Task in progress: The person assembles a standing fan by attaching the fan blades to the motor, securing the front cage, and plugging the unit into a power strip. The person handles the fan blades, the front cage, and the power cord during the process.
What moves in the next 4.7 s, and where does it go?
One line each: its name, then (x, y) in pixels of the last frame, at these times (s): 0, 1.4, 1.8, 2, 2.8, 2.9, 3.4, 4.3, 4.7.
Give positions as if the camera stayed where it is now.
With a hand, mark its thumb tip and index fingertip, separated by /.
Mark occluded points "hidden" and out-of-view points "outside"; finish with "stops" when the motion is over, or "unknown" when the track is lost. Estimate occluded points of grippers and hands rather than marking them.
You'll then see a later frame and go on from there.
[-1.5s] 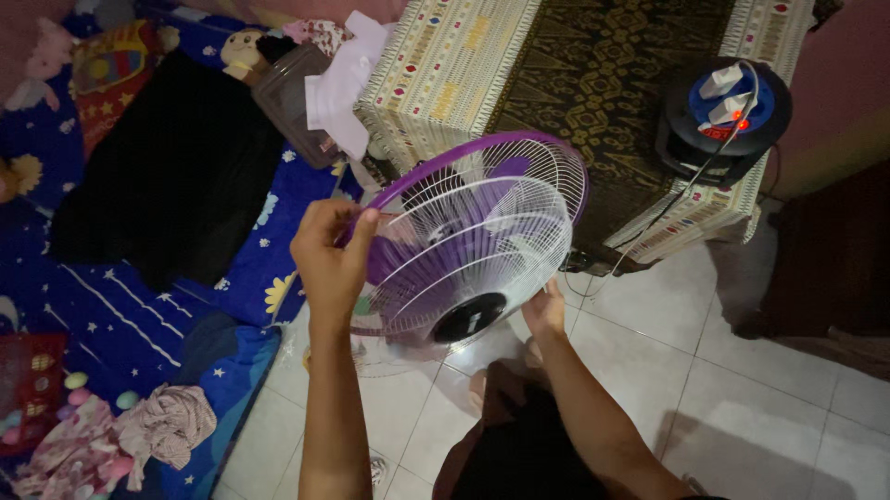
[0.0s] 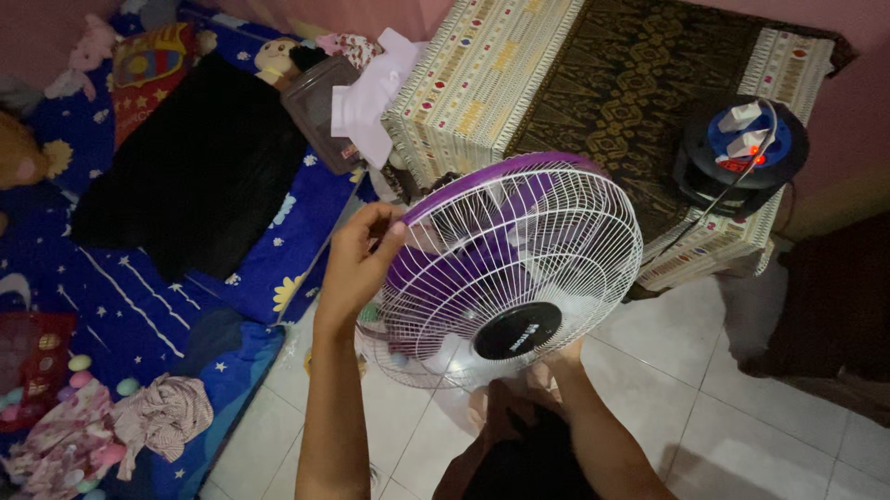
white wire front fan cage: (503, 275) (505, 262) (497, 268) (497, 268) (498, 267) (498, 266) (499, 266) (493, 265) (489, 262)
left hand: (402, 228)/(405, 223) (410, 234)/(402, 226) (408, 232)/(402, 224) (403, 229)/(401, 224) (415, 227)/(409, 216) (415, 228)/(409, 215) (497, 284)/(418, 212) (361, 263)/(359, 245) (349, 318)/(344, 300)
right hand: (578, 305)/(550, 294) (590, 321)/(557, 296) (580, 312)/(549, 292) (577, 308)/(543, 288) (576, 308)/(538, 291) (576, 308)/(541, 289) (577, 304)/(542, 284) (581, 297)/(541, 284) (581, 298)/(541, 286)

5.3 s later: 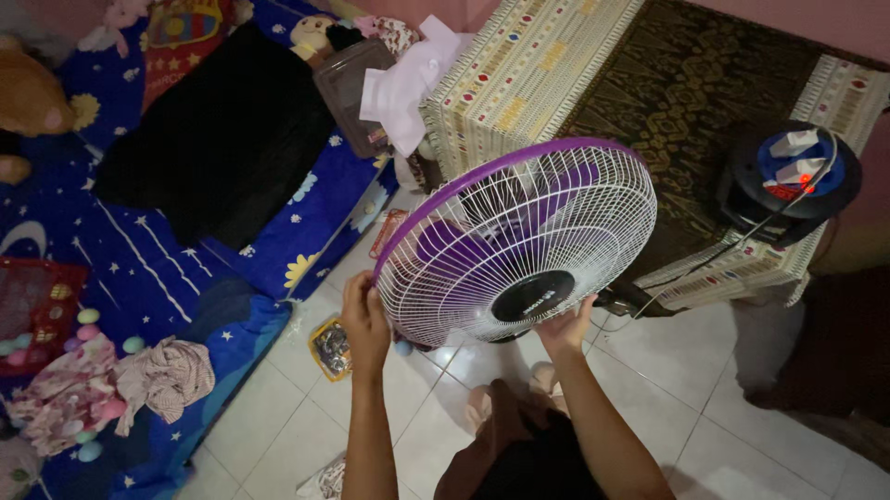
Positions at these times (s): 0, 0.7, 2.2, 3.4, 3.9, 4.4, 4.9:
white wire front fan cage: (516, 247) (521, 249) (550, 240) stops
left hand: (373, 290)/(373, 276) (378, 307)/(377, 290) (411, 324)/(404, 310) (421, 334)/(414, 318) (442, 343)/(435, 322) stops

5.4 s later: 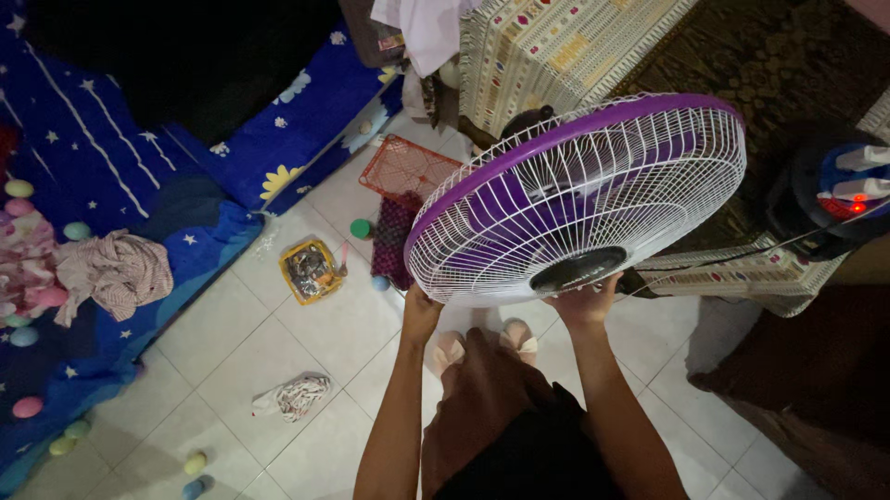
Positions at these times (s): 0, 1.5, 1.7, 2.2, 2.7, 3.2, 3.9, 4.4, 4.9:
white wire front fan cage: (577, 212) (577, 213) (574, 215) (568, 215) (550, 217) (520, 212) (487, 217) (495, 213) (483, 212)
left hand: (451, 289)/(446, 273) (441, 302)/(446, 288) (445, 302)/(444, 285) (437, 296)/(438, 282) (465, 291)/(467, 278) (577, 210)/(563, 181) (668, 201)/(662, 192) (650, 245)/(650, 199) (639, 250)/(656, 201)
right hand: (626, 274)/(583, 253) (631, 273)/(583, 266) (630, 273)/(580, 268) (624, 279)/(576, 269) (615, 275)/(568, 264) (605, 274)/(563, 262) (584, 281)/(553, 278) (585, 280)/(556, 271) (541, 288)/(533, 275)

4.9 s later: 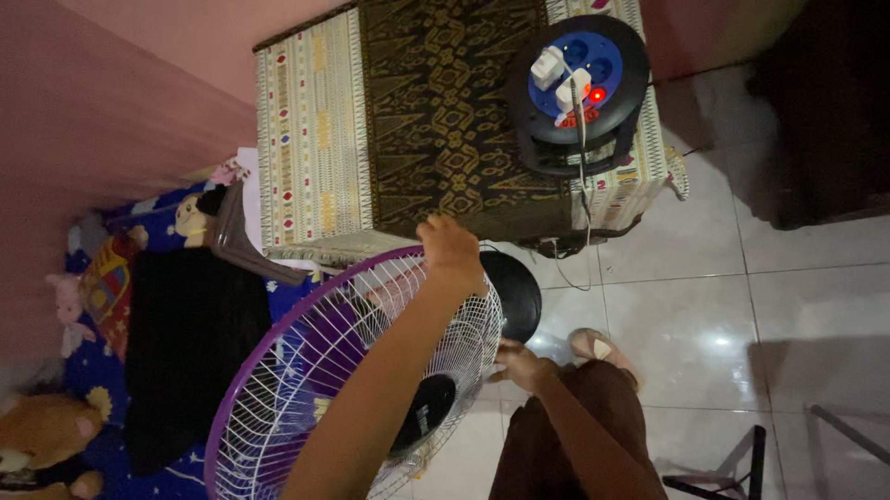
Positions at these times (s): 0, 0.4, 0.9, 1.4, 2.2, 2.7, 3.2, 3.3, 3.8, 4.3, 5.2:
white wire front fan cage: (362, 386) (364, 389) (363, 387) (369, 385) (388, 388) (387, 350) (383, 321) (386, 309) (383, 275) (384, 348) (372, 357)
left hand: (476, 297)/(454, 245) (478, 297)/(460, 244) (487, 295)/(456, 241) (490, 297)/(458, 243) (555, 340)/(550, 326) (490, 405)/(496, 404) (486, 359)/(475, 349) (486, 347)/(477, 337) (470, 320)/(461, 309) (460, 367)/(451, 361) (445, 374)/(441, 362)
right hand: (487, 352)/(478, 342) (493, 351)/(482, 340) (498, 357)/(488, 343) (500, 354)/(483, 345) (505, 343)/(498, 333) (506, 337)/(499, 327) (505, 324)/(498, 314) (505, 317)/(498, 309) (498, 301)/(492, 297) (488, 335)/(481, 321) (479, 337)/(476, 319)

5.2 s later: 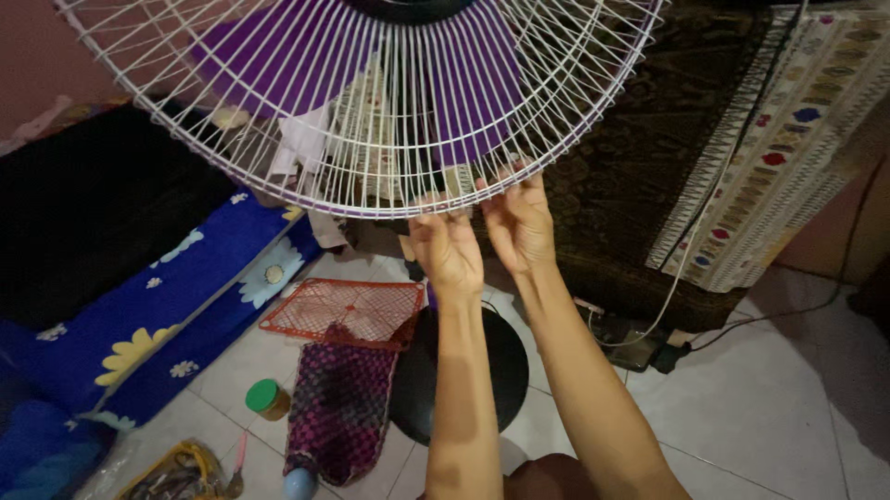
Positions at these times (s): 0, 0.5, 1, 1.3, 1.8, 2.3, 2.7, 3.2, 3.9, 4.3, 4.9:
white wire front fan cage: (375, 76) (380, 79) (373, 81) (375, 84) (370, 87) (367, 85) (369, 86) (388, 84) (422, 78) (414, 87) (427, 86)
left hand: (425, 215)/(429, 203) (433, 209)/(441, 199) (431, 201)/(432, 192) (432, 203)/(434, 192) (432, 198)/(433, 196) (427, 199)/(432, 202) (428, 205)/(431, 204) (431, 202)/(429, 198) (337, 195)/(325, 175) (340, 195)/(330, 172) (304, 189)/(285, 165)
right hand: (512, 188)/(523, 165) (519, 178)/(528, 157) (516, 168)/(529, 150) (513, 166)/(524, 153) (511, 170)/(523, 155) (551, 162)/(555, 139) (601, 98)/(594, 93) (474, 198)/(480, 175) (479, 179)/(476, 178) (479, 173)/(475, 176) (492, 171)/(486, 175)

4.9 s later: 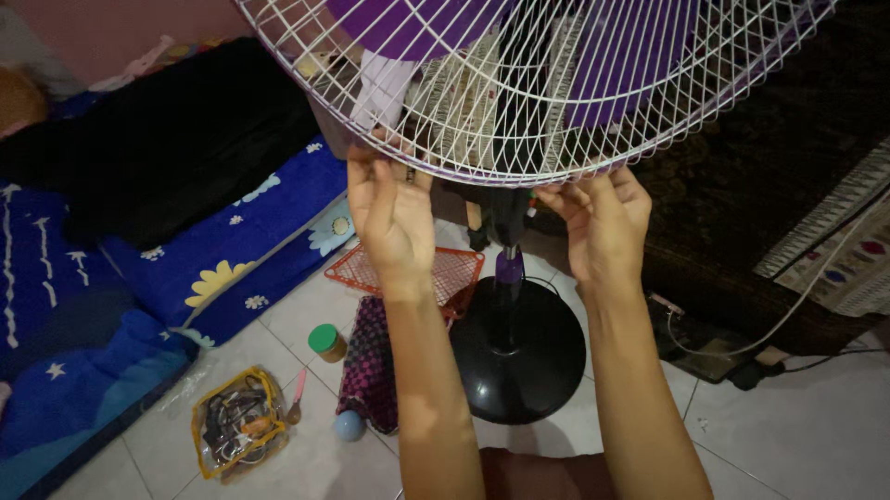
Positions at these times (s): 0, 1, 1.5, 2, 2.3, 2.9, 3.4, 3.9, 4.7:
white wire front fan cage: (528, 64) (514, 69) (512, 69) (512, 79) (512, 88) (507, 90) (488, 89) stops
left hand: (386, 164)/(370, 138) (402, 167)/(380, 132) (401, 168)/(380, 146) (403, 168)/(392, 145) (409, 173)/(391, 152) (428, 191)/(400, 156) (418, 192)/(396, 164) (417, 186)/(401, 165) (458, 196)/(439, 169)
right hand: (584, 164)/(577, 167) (582, 169)/(572, 158) (578, 176)/(574, 162) (586, 172)/(582, 163) (587, 171)/(580, 162) (588, 173)/(579, 162) (580, 170)/(575, 160) (571, 177)/(571, 161) (558, 182)/(562, 165)

